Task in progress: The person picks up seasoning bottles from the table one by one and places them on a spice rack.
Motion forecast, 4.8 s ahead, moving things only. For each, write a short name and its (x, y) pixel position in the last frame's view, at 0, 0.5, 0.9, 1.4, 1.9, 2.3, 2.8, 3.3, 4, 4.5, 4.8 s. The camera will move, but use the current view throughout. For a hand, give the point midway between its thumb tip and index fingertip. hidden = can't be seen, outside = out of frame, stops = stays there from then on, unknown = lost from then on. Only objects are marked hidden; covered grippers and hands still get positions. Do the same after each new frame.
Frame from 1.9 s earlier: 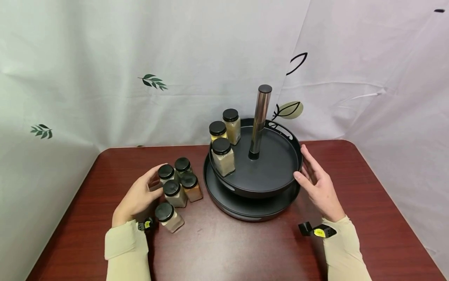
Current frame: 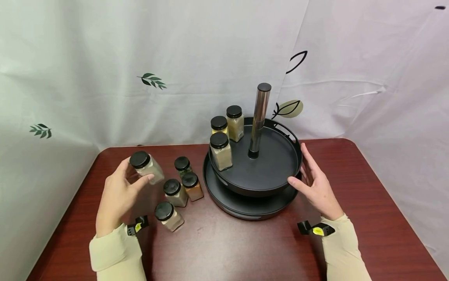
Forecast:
black-lidded jar of white seasoning: (147, 168) (141, 166) (144, 164) (156, 163) (178, 159) (193, 162) (217, 159) (232, 160) (236, 165) stops
left hand: (142, 169) (135, 166) (138, 165) (148, 163) (174, 161) (188, 161) (214, 159) (228, 160) (233, 165) stops

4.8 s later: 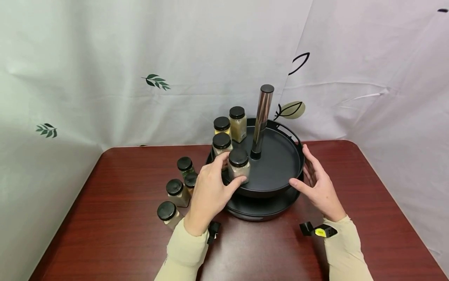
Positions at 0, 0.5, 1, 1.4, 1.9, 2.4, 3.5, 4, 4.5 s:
left hand: (234, 166) (217, 165) (179, 159) (160, 163) (160, 173) (160, 187) (166, 220) stops

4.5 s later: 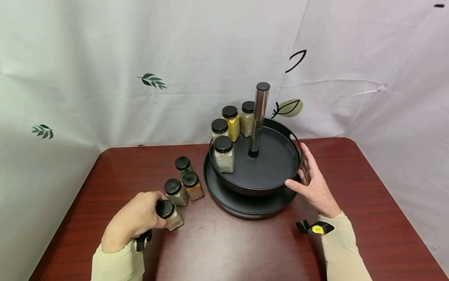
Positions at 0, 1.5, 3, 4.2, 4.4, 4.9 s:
black-lidded jar of beige seasoning: (170, 215) (182, 190) (227, 165) (246, 165) stops
left hand: (164, 220) (173, 189) (223, 161) (245, 162) stops

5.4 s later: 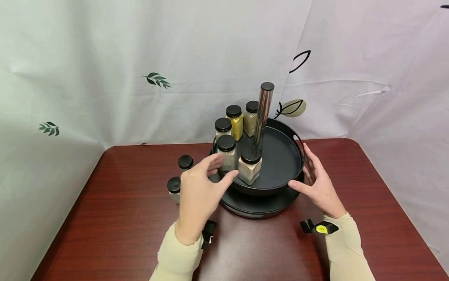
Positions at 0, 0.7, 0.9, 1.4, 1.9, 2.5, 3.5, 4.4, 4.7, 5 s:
left hand: (227, 163) (177, 163) (172, 169) (170, 176) (174, 188) (175, 196) (174, 195) (169, 191) (168, 188) (167, 182)

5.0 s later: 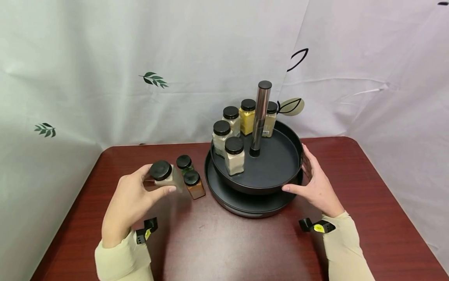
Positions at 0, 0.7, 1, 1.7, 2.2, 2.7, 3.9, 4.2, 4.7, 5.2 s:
black-lidded jar of gray-brown seasoning: (166, 176) (183, 169) (196, 169) (238, 165) (256, 163) (261, 166) (259, 167) (254, 169) stops
left hand: (165, 182) (182, 172) (196, 170) (239, 167) (255, 165) (261, 168) (255, 171) (248, 171) (205, 160) (184, 168)

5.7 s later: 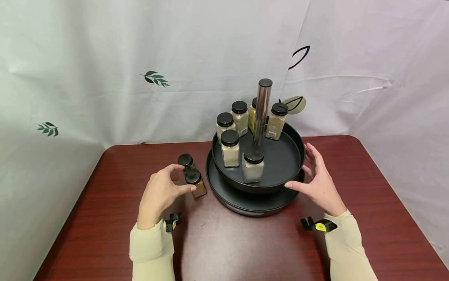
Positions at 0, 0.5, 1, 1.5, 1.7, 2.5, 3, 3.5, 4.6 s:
black-lidded jar of orange seasoning: (196, 183) (196, 183) (196, 183) (196, 183) (196, 183) (194, 182) (191, 177) (190, 171) (208, 164)
left hand: (185, 179) (186, 185) (186, 186) (188, 185) (189, 184) (187, 182) (184, 177) (184, 172) (203, 165)

